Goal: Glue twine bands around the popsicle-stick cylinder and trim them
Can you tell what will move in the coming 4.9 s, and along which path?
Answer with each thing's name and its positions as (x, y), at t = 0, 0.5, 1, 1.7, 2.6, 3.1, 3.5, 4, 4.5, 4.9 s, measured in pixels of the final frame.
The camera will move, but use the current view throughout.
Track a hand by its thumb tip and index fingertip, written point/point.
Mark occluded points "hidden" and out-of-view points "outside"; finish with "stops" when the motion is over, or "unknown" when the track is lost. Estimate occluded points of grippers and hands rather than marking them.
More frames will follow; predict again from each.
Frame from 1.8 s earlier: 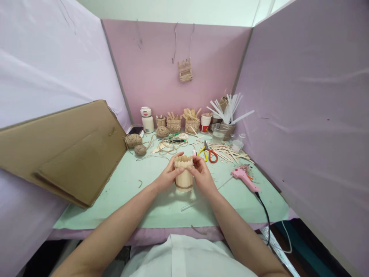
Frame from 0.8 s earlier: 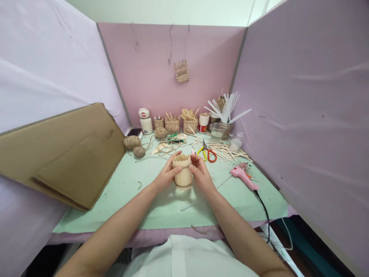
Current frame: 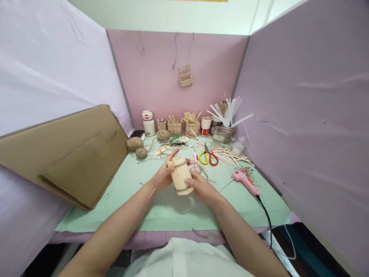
popsicle-stick cylinder with twine bands: (181, 176) (182, 170) (181, 170) (181, 170) (181, 171) (181, 171) (181, 171) (184, 165) (170, 150) (175, 151)
left hand: (175, 166)/(180, 148) (173, 164)/(177, 148) (178, 163)/(177, 149) (176, 164)/(185, 159) (179, 164)/(187, 161) (179, 164)/(187, 161) (176, 165)/(185, 157) (185, 168)/(187, 159) (167, 149)/(177, 149) (170, 151)/(178, 146)
right hand: (184, 180)/(179, 175) (181, 178)/(183, 168) (179, 181)/(183, 170) (179, 181)/(184, 169) (180, 182)/(184, 169) (180, 182)/(184, 169) (180, 181)/(184, 168) (182, 176)/(189, 163) (191, 162)/(191, 150) (177, 156)/(178, 141)

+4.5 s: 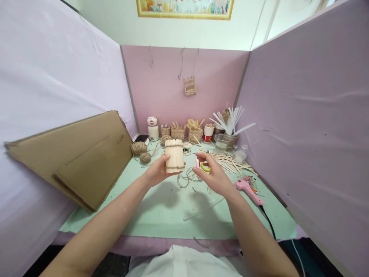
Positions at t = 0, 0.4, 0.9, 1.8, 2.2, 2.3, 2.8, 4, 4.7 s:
popsicle-stick cylinder with twine bands: (174, 155) (179, 156) (185, 157) (160, 169) (160, 168) (160, 167) (164, 169) (170, 158) (170, 168)
left hand: (171, 155)/(181, 154) (174, 156)/(181, 152) (181, 166)/(179, 152) (146, 146)/(146, 145) (159, 176)/(159, 153) (162, 175)/(162, 157) (165, 177)/(166, 163) (162, 151)/(171, 152) (163, 176)/(163, 152)
right hand: (194, 167)/(195, 156) (181, 161)/(182, 147) (183, 160)/(187, 149) (156, 181)/(165, 154) (184, 165)/(189, 154) (187, 163)/(191, 154) (182, 169)/(185, 161) (171, 171)/(177, 150) (177, 174)/(180, 154)

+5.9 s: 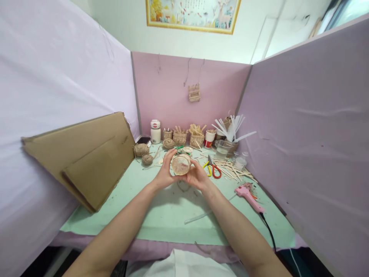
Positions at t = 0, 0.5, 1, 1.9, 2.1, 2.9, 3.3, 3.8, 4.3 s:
popsicle-stick cylinder with twine bands: (180, 165) (170, 161) (171, 167) (168, 164) (169, 164) (171, 165) (172, 165) (171, 168) (169, 170)
scissors with red and yellow handles: (211, 167) (210, 166) (205, 166) (191, 168) (191, 170) (191, 171) (191, 171) (192, 171) (194, 173)
left hand: (184, 177)/(177, 151) (177, 164)/(170, 153) (177, 164)/(173, 157) (176, 170)/(171, 155) (177, 171)/(171, 155) (178, 174)/(173, 156) (178, 174)/(173, 157) (178, 176)/(174, 158) (175, 176)/(175, 159)
right hand: (187, 159)/(181, 160) (207, 167)/(210, 166) unknown

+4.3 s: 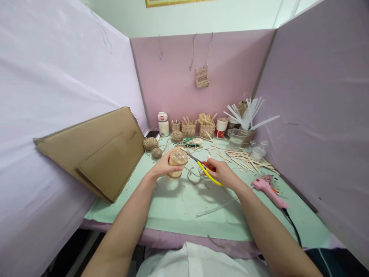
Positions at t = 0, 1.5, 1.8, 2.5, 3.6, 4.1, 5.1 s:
popsicle-stick cylinder with twine bands: (177, 163) (178, 167) (178, 167) (178, 167) (176, 171) (177, 169) (178, 168)
right hand: (203, 170)/(211, 170) (201, 174)/(207, 171) (201, 174)/(209, 172) (203, 171)/(211, 171) (199, 181)/(201, 167) (199, 180)/(202, 169) (206, 174)/(209, 173)

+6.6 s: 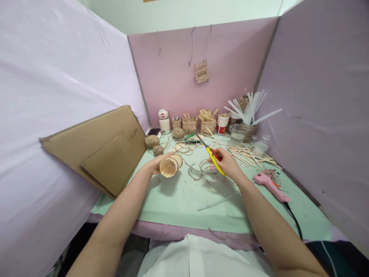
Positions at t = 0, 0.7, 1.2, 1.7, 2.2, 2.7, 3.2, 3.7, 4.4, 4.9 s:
popsicle-stick cylinder with twine bands: (171, 165) (178, 161) (180, 162) (177, 162) (178, 161) (178, 161) (178, 163) (178, 163) (178, 161) (175, 158)
scissors with red and yellow handles: (211, 153) (193, 163) (195, 162) (205, 155) stops
left hand: (175, 151)/(177, 159) (176, 161)/(178, 160) (184, 175)/(175, 153) (184, 167)/(177, 154) (179, 163)/(169, 148) (180, 167)/(171, 147) (178, 170)/(177, 151) (181, 170)/(177, 149) (183, 170)/(179, 152) (177, 163)/(176, 149)
right hand: (207, 158)/(213, 157) (188, 167)/(194, 169) (189, 165)/(196, 168) (199, 156)/(205, 161) (202, 154)/(207, 160) (203, 155)/(209, 160) (202, 156)/(209, 160) stops

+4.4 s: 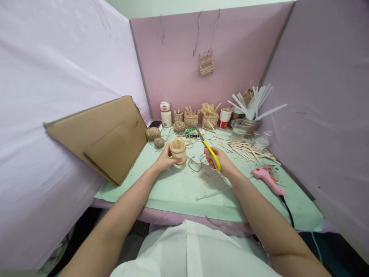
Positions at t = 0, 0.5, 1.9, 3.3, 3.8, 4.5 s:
popsicle-stick cylinder with twine bands: (178, 152) (175, 150) (179, 139) (180, 141) (183, 143) (183, 143)
scissors with red and yellow handles: (208, 148) (207, 148) (199, 153) (201, 151) stops
left hand: (183, 161)/(179, 144) (177, 154)/(176, 141) (169, 138)/(176, 132) (171, 139)/(179, 135) (174, 139)/(183, 136) (174, 139)/(184, 138)
right hand: (201, 150)/(209, 153) (201, 151)/(206, 154) (196, 158)/(200, 149) (201, 156)/(204, 155) (200, 156)/(203, 151) (204, 154)/(206, 149)

